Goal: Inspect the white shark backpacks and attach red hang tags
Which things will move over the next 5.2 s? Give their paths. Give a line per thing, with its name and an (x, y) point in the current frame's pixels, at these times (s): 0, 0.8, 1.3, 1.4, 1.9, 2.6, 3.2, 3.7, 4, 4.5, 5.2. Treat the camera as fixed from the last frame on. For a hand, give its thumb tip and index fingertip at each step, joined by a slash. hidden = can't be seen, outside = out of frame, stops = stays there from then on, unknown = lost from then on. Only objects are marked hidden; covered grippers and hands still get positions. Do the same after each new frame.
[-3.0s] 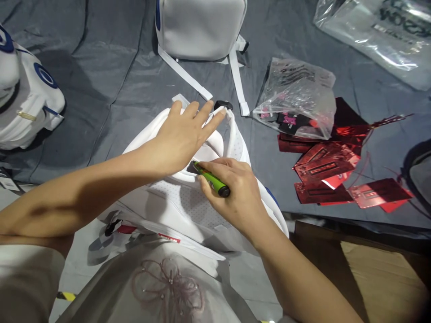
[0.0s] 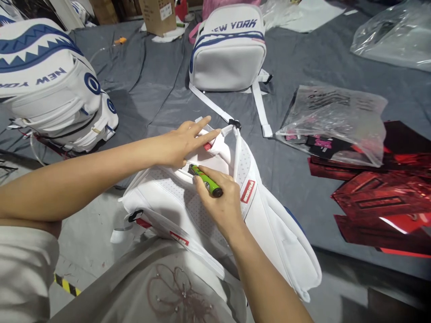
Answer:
green marker pen: (206, 181) (204, 177) (202, 175) (203, 175) (199, 173) (198, 173) (197, 173) (201, 175) (208, 179) outside outside
white shark backpack: (215, 211) (214, 206) (217, 204) (217, 204) (216, 206) (212, 207) (213, 206) (212, 207) (203, 206) (191, 198) (202, 211)
left hand: (184, 163)/(223, 128) (184, 156)/(212, 122) (185, 156)/(214, 122) (185, 155)/(214, 121) (184, 152)/(213, 119) (183, 153)/(212, 120) (183, 153)/(212, 122) (183, 154)/(210, 124) (181, 153)/(208, 126) (183, 151)/(206, 126) (180, 154)/(207, 128)
right hand: (197, 178)/(196, 168) (197, 175)/(195, 167) (196, 172)/(193, 164) (195, 172)/(193, 164) (193, 171)/(189, 162) (190, 171)/(187, 162) (191, 171)/(187, 162) (196, 173)/(193, 166) (200, 174)/(197, 174) (404, 214)/(387, 204) (392, 218)/(384, 216)

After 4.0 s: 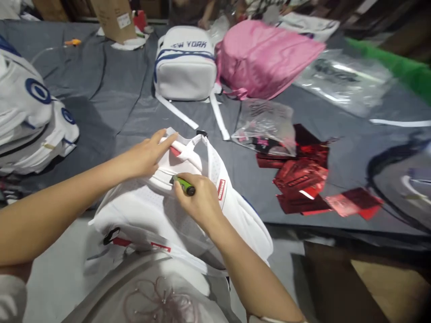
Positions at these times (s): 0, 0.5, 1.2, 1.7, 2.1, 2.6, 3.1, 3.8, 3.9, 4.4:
green marker pen: (183, 185) (320, 198) (322, 199) (262, 149) (263, 149) (264, 149) (264, 150) (275, 199) (257, 202) (199, 172)
white shark backpack: (182, 211) (170, 206) (182, 216) (178, 211) (178, 195) (176, 196) (182, 207) (171, 251) (170, 250) (163, 227)
black and pink card: hidden hidden hidden hidden hidden hidden hidden (184, 179) (181, 179) (179, 171)
left hand: (155, 164)/(176, 136) (157, 161)/(175, 136) (154, 164)/(176, 138) (155, 163)/(175, 138) (152, 163)/(178, 137) (152, 165)/(177, 137) (153, 164)/(176, 139) (185, 186)/(177, 184) (183, 189)/(178, 187) (144, 185)/(143, 166)
right hand: (175, 182)/(172, 182) (307, 189)/(299, 184) (304, 192)/(300, 191) (266, 152)/(264, 149) (263, 142)/(261, 143) (262, 139)/(260, 140) (266, 149)/(264, 147) (237, 184)/(231, 168) (218, 193)/(212, 185) (196, 173)/(186, 172)

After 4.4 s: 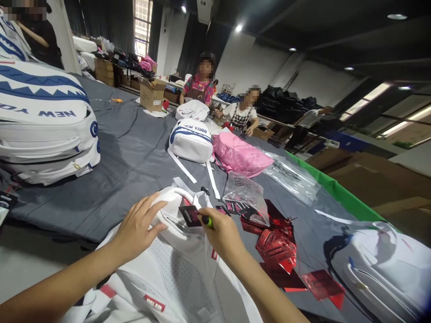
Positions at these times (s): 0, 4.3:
white shark backpack: (46, 109) (40, 101)
left hand: (164, 222)/(167, 205) (100, 159)/(95, 149)

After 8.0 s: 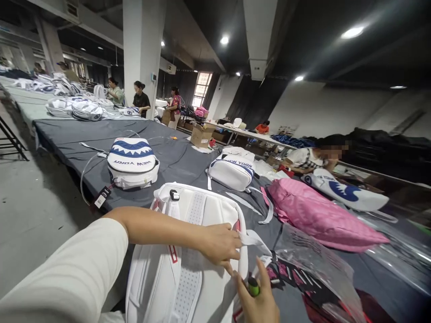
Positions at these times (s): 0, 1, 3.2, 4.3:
green marker pen: (253, 285) (273, 305) (307, 270) (261, 284)
white shark backpack: (185, 260) (181, 265) (187, 250) (189, 258)
left hand: (237, 272)/(229, 254) (221, 262)/(219, 249) (224, 269)/(222, 253) (222, 259)/(221, 249)
right hand: (237, 267)/(256, 258) (255, 292)/(272, 276) (269, 247)/(280, 240) (251, 262)/(245, 268)

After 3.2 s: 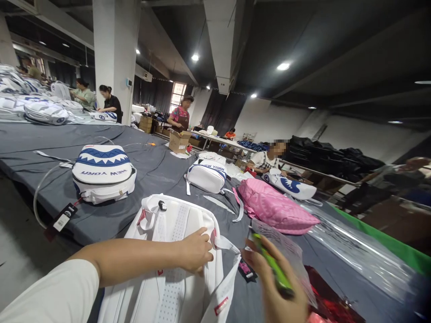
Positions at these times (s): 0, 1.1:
green marker pen: (272, 265) (239, 285)
white shark backpack: (168, 265) (170, 275)
left hand: (205, 278)/(203, 260) (203, 267)/(202, 256)
right hand: (242, 249)/(250, 239) (228, 264)/(224, 271)

